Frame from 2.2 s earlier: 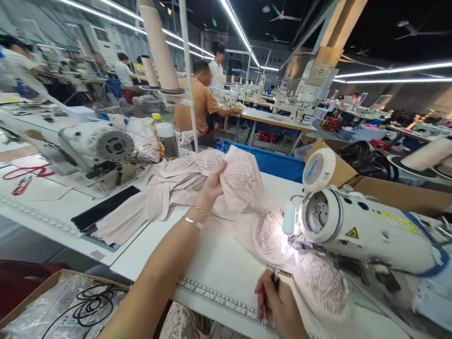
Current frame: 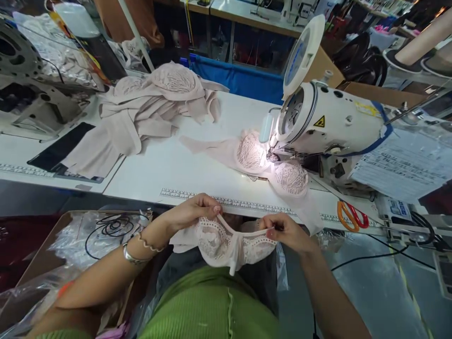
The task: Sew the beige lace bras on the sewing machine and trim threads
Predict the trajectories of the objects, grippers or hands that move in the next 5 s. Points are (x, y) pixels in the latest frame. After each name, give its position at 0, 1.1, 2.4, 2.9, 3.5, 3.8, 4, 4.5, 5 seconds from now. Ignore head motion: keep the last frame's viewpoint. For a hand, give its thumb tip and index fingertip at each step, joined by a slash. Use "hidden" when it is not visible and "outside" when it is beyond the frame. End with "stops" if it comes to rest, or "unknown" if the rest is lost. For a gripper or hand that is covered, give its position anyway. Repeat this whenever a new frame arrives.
beige lace bra: (233, 245) (262, 236) (238, 232) (240, 231) (240, 231) (247, 237) (258, 244) (266, 238) (267, 236)
small black thread snips: (277, 227) (284, 245) (296, 246) (301, 242) (299, 235) (294, 239) (291, 243) (287, 241) (296, 237)
left hand: (224, 210)/(207, 222) (260, 241)/(265, 232) (222, 213)/(224, 213) (220, 211)/(221, 212) (223, 210)/(222, 211) (229, 222)/(227, 219) (256, 248)/(262, 234) (265, 229)/(260, 238) (268, 232)/(261, 239)
right hand: (265, 231)/(277, 235) (264, 237)/(261, 246) (280, 238)/(276, 244) (285, 230)/(291, 241) (285, 227)/(283, 229) (301, 239)/(304, 248) (279, 241)/(279, 247) (274, 238)/(277, 237) (277, 229)/(287, 235)

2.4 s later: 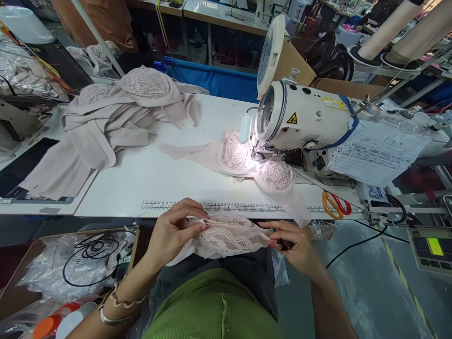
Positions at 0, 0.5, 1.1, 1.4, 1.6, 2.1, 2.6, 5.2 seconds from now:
beige lace bra: (225, 237) (226, 236) (227, 236) (232, 243) (245, 247) (253, 241) (254, 238) (210, 240)
small black thread snips: (284, 244) (288, 239) (286, 232) (281, 237) (277, 242) (275, 240) (282, 235) (240, 236)
left hand: (207, 221)/(208, 220) (205, 218)/(205, 220) (207, 217)/(206, 218) (214, 229)/(212, 226) (244, 252)/(249, 237) (251, 232)/(248, 241) (255, 234)/(248, 242) (196, 233)/(192, 241)
right hand: (268, 238)/(265, 244) (272, 228)/(279, 239) (272, 225)/(271, 228) (286, 237)/(291, 245) (265, 242)/(266, 248) (261, 239)/(265, 237) (264, 229)/(273, 234) (245, 236)/(241, 236)

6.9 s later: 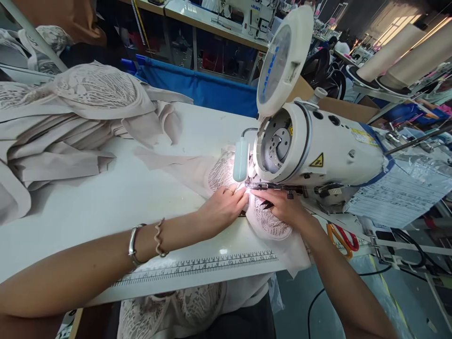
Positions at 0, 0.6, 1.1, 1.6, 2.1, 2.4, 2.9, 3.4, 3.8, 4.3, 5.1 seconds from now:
beige lace bra: (247, 200) (241, 192) (243, 193) (240, 191) (236, 200) (233, 200) (229, 196) (229, 192) (228, 187) (227, 187) (226, 184)
small black thread snips: (266, 204) (262, 206) (263, 205) (259, 207) (261, 208) (261, 212) (259, 214) stops
left hand: (234, 201)/(245, 195) (232, 188)/(239, 192) (248, 214)/(247, 198) (233, 191)/(242, 192) (245, 208)/(244, 213) (243, 202)/(246, 205) (238, 197)/(244, 203) (242, 204)/(247, 198) (248, 222)/(256, 231) (239, 197)/(242, 201) (241, 203)/(246, 208)
right hand: (271, 199)/(252, 191) (266, 202)/(252, 196) (268, 203)/(252, 193) (265, 202)/(248, 192) (264, 203)/(248, 192) (266, 202)/(250, 195) (262, 200)/(246, 198) (267, 200)/(249, 193) (260, 202)/(249, 204) (261, 201)/(247, 200) (257, 201)/(249, 204)

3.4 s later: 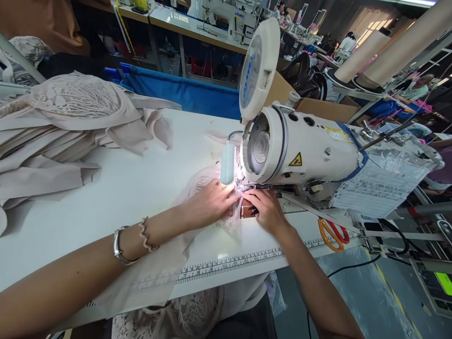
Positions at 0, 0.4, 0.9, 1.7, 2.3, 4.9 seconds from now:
beige lace bra: (220, 196) (219, 191) (218, 191) (216, 188) (215, 186) (207, 157)
left hand: (233, 207)/(238, 201) (240, 224)/(248, 232) (230, 200)/(234, 203) (233, 206)/(238, 211) (225, 194)/(238, 198) (208, 255)/(209, 237)
right hand: (259, 201)/(241, 195) (251, 203)/(240, 206) (253, 202)/(239, 202) (249, 202)/(241, 206) (255, 201)/(243, 206) unknown

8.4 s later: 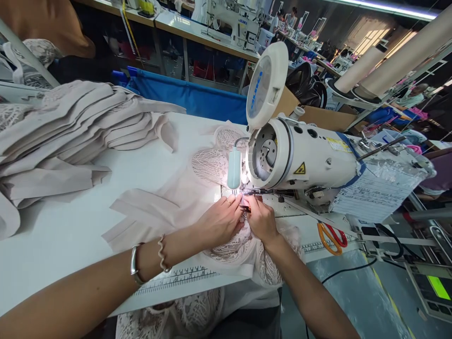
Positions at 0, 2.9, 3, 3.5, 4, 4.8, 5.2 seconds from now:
beige lace bra: (244, 240) (242, 230) (242, 230) (241, 222) (241, 217) (242, 215) (243, 213)
small black thread snips: (245, 208) (256, 220) (254, 218) (252, 213) (253, 210) (262, 221) (259, 217)
right hand: (247, 201)/(243, 203) (263, 221)/(245, 200) (261, 219)/(244, 198) (259, 212)/(243, 197) (259, 208)/(242, 198) (267, 213)/(248, 208) (266, 211)/(246, 204)

